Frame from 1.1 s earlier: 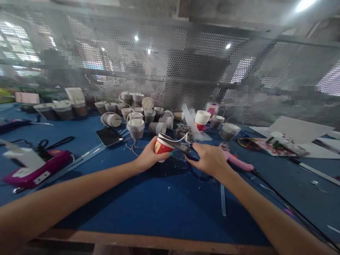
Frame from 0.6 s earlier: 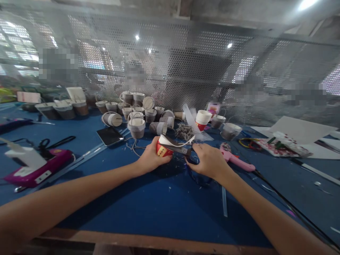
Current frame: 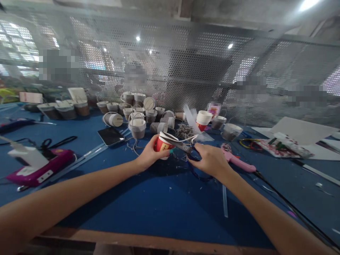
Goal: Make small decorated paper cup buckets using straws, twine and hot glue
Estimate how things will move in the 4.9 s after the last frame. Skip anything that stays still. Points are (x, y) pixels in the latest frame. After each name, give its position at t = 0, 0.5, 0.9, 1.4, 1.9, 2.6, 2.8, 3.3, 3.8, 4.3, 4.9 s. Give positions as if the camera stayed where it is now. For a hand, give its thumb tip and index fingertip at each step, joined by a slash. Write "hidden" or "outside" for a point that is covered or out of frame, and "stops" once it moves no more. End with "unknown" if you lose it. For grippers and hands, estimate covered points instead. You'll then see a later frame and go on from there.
blue-handled scissors: (186, 147) (185, 149) (185, 150) (184, 150) (184, 149) (186, 149) (185, 148) (186, 150) (199, 137) (193, 146) (189, 147)
white paper cup rim strip: (189, 138) (190, 139) (191, 140) (192, 139) (193, 139) (195, 137) (195, 137) (189, 135) (204, 155) (200, 158) (197, 158)
right hand: (189, 157)/(196, 154) (186, 155)/(194, 151) (185, 157)/(193, 154) (186, 157)/(194, 154) (186, 158)/(194, 155) (187, 156)/(195, 153) (187, 155)/(195, 154) (186, 156)/(193, 155) (199, 144)/(201, 146) (193, 149)/(196, 150) (190, 153)/(196, 150)

